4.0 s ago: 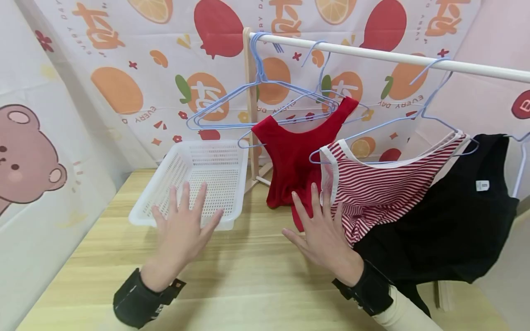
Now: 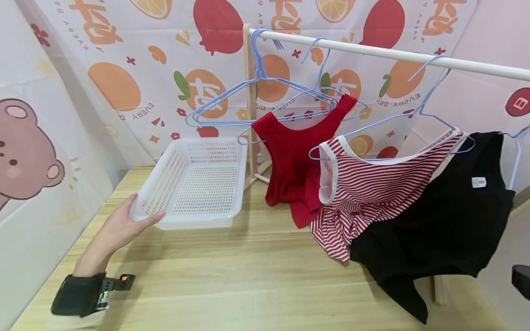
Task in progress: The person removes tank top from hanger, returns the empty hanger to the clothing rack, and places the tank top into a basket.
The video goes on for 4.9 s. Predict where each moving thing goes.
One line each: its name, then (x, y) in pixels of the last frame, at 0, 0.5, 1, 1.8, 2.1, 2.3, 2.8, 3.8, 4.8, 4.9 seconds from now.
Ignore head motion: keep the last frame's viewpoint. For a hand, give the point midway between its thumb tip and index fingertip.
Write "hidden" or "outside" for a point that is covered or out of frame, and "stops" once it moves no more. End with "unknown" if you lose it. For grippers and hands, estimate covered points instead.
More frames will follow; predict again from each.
black tank top: (446, 223) (446, 223) (430, 222) (404, 219) (407, 212) (405, 211) (404, 208) (380, 216) (342, 223) (339, 223)
blue wire hanger: (518, 154) (518, 154) (503, 148) (478, 138) (479, 133) (482, 129) (489, 120) (443, 156) (362, 156) (359, 158)

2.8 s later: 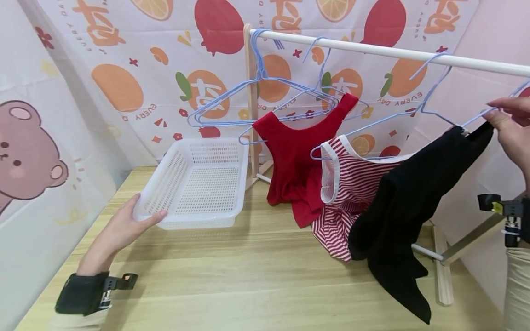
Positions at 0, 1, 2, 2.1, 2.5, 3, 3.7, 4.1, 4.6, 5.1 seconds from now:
black tank top: (406, 207) (382, 215) (343, 222) (341, 223) (339, 232) (334, 237) (329, 243) stops
blue wire hanger: (492, 118) (445, 155) (363, 155) (360, 157) (349, 175) (340, 188) (331, 204) (332, 200) (334, 200) (336, 203)
right hand: (481, 103) (428, 146) (338, 150) (335, 152) (325, 169) (319, 181) (308, 197) (309, 192) (313, 193) (314, 197)

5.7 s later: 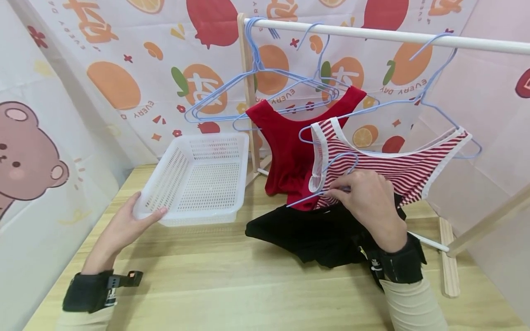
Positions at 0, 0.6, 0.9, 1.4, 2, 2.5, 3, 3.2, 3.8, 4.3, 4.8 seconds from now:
blue wire hanger: (336, 196) (337, 197) (337, 197) (335, 198) (335, 200) (333, 200) (334, 199) (336, 198) (342, 196) (344, 196) (348, 196)
left hand: (136, 200) (147, 185) (187, 179) (235, 193) (271, 218) (270, 221) (260, 222) (261, 220) (255, 217) (252, 218) (248, 219)
right hand: (314, 189) (315, 190) (315, 191) (314, 191) (312, 194) (310, 195) (312, 193) (313, 192) (320, 189) (322, 189) (325, 188)

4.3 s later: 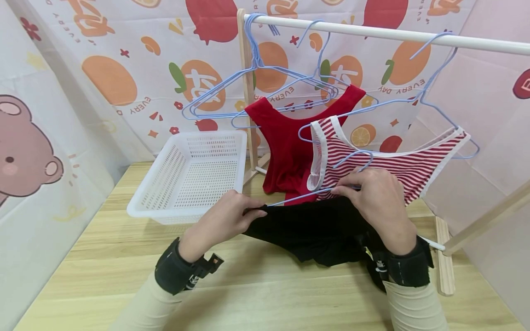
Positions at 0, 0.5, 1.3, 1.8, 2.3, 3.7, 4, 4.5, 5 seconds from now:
blue wire hanger: (344, 195) (347, 195) (349, 195) (352, 194) (355, 193) (338, 204) (334, 204) (333, 206) (331, 211)
left hand: (251, 217) (247, 218) (241, 218) (238, 218) (237, 217) (252, 224) (255, 224) (259, 228) (259, 229)
right hand: (322, 187) (324, 187) (327, 188) (330, 187) (335, 187) (315, 197) (315, 196) (313, 199) (310, 205)

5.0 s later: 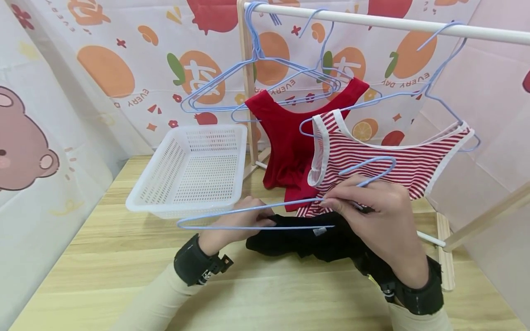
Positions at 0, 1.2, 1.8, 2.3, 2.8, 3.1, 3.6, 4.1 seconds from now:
black tank top: (330, 239) (334, 241) (339, 245) stops
blue wire hanger: (333, 208) (354, 214) (380, 198) (368, 194) (357, 194) (359, 195) (368, 192) (375, 189)
left hand: (259, 225) (248, 226) (246, 228) (246, 228) (245, 227) (244, 225) (246, 225) (244, 221)
right hand: (312, 201) (345, 206) (375, 192) (360, 183) (347, 186) (346, 182) (354, 178) (361, 175)

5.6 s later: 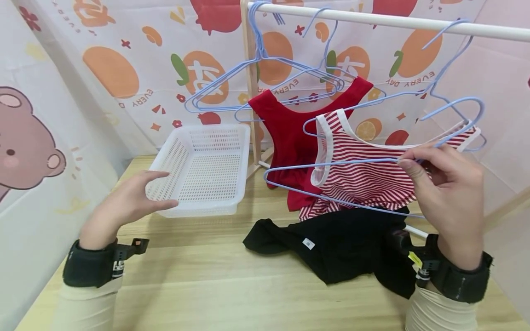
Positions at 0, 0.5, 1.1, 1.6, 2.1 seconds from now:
blue wire hanger: (410, 176) (408, 177) (409, 177) (424, 171) (466, 151)
left hand: (158, 191) (145, 196) (143, 202) stops
right hand: (390, 159) (386, 160) (389, 159) (403, 153) (440, 130)

